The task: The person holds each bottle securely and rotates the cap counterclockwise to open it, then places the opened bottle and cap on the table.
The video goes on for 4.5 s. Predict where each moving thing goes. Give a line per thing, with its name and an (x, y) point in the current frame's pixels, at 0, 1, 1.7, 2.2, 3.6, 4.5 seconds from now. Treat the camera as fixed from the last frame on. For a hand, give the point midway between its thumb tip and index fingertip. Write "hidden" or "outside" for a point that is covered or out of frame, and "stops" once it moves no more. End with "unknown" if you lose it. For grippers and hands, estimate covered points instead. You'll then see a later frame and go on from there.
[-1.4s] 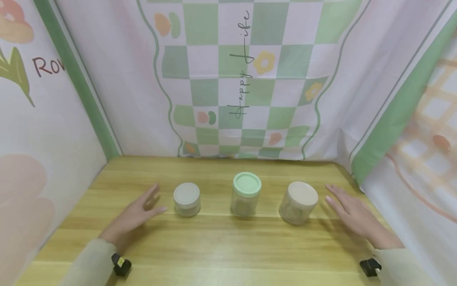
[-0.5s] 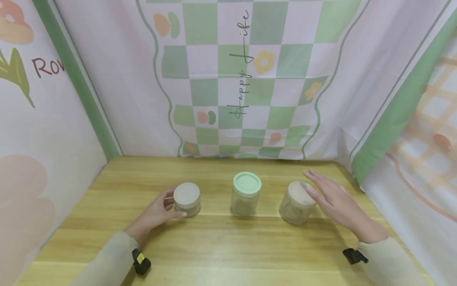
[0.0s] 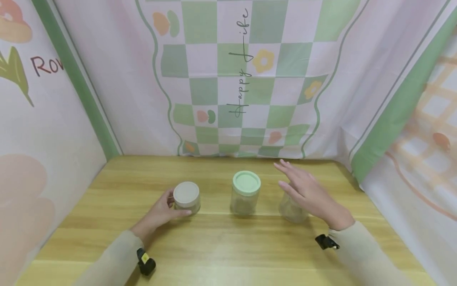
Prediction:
right hand: (287, 173) (215, 182) (193, 189) (190, 194) stops

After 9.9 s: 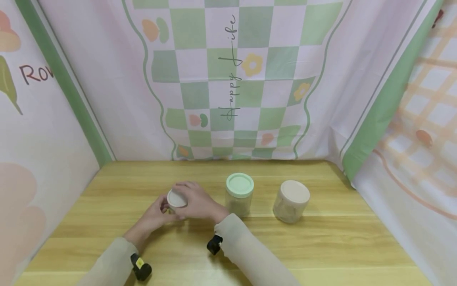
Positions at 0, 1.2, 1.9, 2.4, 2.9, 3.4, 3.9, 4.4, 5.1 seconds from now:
right hand: (183, 199) (185, 192) (185, 193) (187, 192) (186, 189) (184, 194) (185, 194) (185, 194) (181, 195)

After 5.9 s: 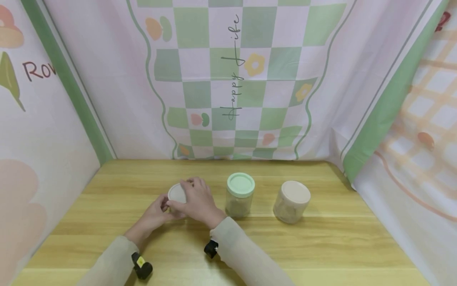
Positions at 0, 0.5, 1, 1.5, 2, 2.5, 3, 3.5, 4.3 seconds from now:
small off-white jar lid: (181, 194) (181, 194) (181, 194) (181, 194) (181, 194) (180, 193) (181, 193) (180, 198) (181, 216)
right hand: (183, 192) (184, 191) (186, 191) (183, 193) (184, 193) (185, 191) (184, 190) (185, 193) (185, 215)

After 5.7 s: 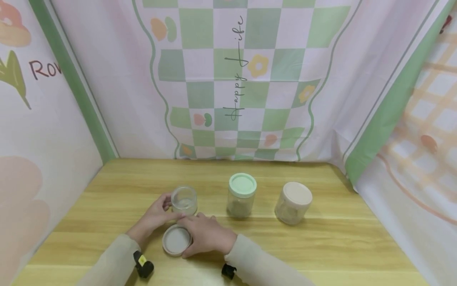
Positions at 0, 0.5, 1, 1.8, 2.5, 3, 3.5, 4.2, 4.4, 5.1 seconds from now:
left hand: (190, 204) (190, 203) (191, 197) (224, 195) (245, 193) stops
right hand: (188, 241) (192, 237) (204, 220) (237, 192) (255, 179) (249, 182) (250, 182) (250, 183) (252, 183) (250, 178)

